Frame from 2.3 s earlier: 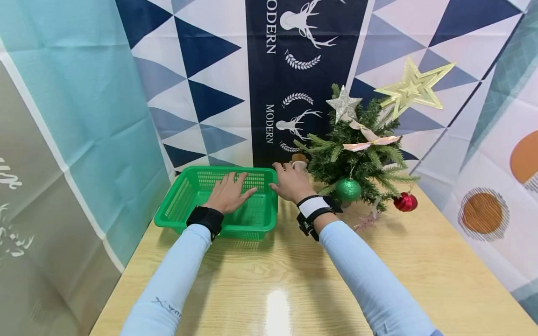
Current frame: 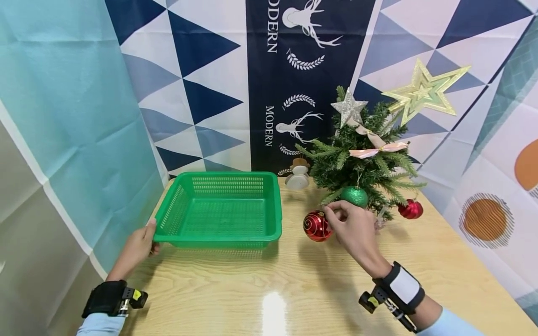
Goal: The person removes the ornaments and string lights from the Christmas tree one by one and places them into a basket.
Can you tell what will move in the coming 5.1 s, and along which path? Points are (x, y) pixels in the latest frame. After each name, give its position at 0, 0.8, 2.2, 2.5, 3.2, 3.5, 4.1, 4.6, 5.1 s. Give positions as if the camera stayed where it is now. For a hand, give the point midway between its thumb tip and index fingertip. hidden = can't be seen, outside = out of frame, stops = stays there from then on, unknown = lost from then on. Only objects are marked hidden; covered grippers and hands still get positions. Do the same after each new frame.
red bauble with gold swirls: (317, 226) (312, 220) (281, 214) (279, 213) (265, 210) (260, 213) (253, 216) (242, 220) (237, 221)
right hand: (334, 209) (331, 199) (297, 189) (291, 189) (275, 187) (271, 188) (264, 193) (253, 199) (243, 201)

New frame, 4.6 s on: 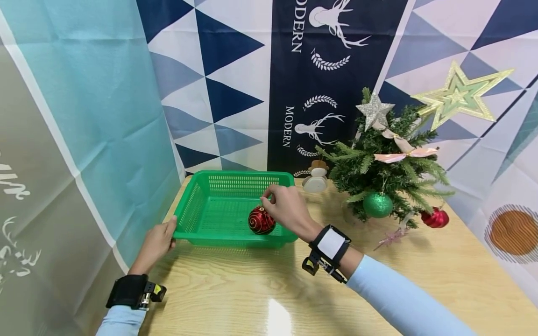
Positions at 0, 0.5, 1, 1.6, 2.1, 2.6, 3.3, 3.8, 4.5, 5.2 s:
red bauble with gold swirls: (261, 220) (255, 221) (235, 223) (224, 225) (215, 225) stops
shiny pink ribbon bow: (406, 155) (406, 155) (406, 155) (406, 155) (406, 155) (406, 155) (397, 158) (395, 160) (398, 148) (352, 146)
right hand: (273, 199) (262, 201) (244, 205) (233, 209) (224, 212) (229, 211) (407, 154) (418, 160) (412, 150) (368, 154)

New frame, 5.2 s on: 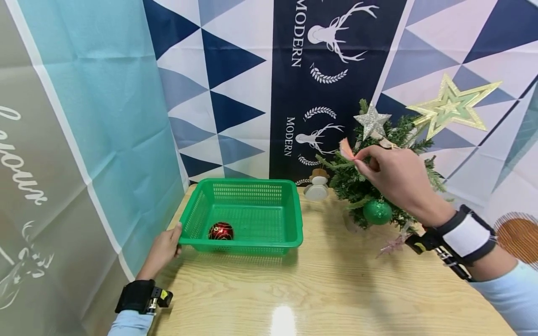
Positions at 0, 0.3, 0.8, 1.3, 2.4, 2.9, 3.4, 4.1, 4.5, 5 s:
shiny pink ribbon bow: (351, 154) (327, 163) (304, 178) (293, 186) (269, 210) (260, 217) (254, 225) (248, 231) (245, 235) (238, 239)
right hand: (366, 162) (344, 171) (320, 183) (309, 193) (284, 215) (276, 222) (270, 229) (262, 233) (260, 236) (259, 237)

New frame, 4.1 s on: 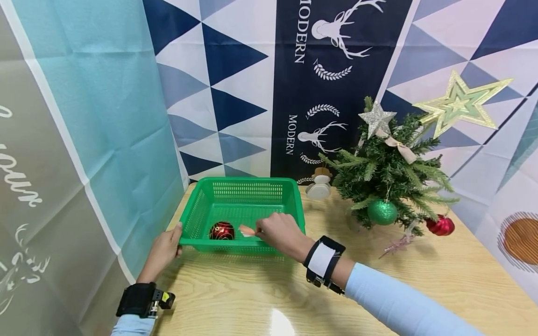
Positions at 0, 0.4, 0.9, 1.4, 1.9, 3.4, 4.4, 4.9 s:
shiny pink ribbon bow: (250, 231) (246, 235) (240, 239) hidden hidden hidden hidden hidden
beige ribbon bow: (400, 147) (400, 147) (400, 147) (400, 147) (398, 147) (397, 136) (333, 160) (310, 181)
right hand: (264, 234) (261, 236) (260, 237) (297, 191) (412, 148) (420, 145) (357, 167) (333, 185)

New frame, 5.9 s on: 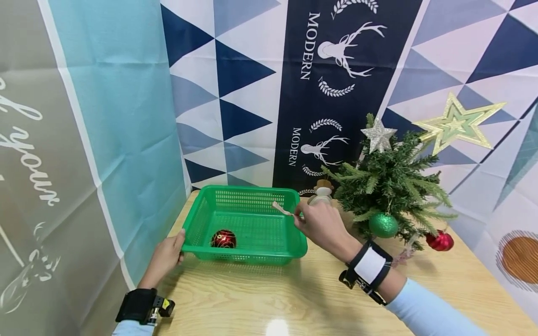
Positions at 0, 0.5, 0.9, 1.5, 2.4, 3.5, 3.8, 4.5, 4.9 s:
beige ribbon bow: (285, 211) (280, 219) (274, 225) (268, 232) (261, 240) (263, 247) hidden hidden hidden
right hand: (306, 215) (300, 223) (295, 229) (288, 236) (281, 241) (281, 247) (282, 247) (328, 180) (330, 179)

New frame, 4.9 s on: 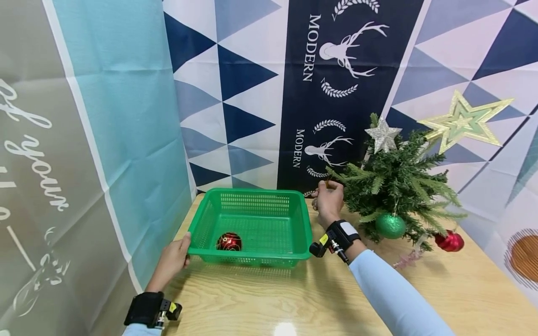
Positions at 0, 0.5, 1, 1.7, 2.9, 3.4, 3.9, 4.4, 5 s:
white snowman ornament with brown hat: hidden hidden hidden hidden (302, 194) (285, 203) (273, 212) (271, 216) (280, 217)
right hand: (334, 180) (340, 177) (338, 178) (336, 165) (306, 169) (291, 179) (282, 187) (279, 196) (285, 198)

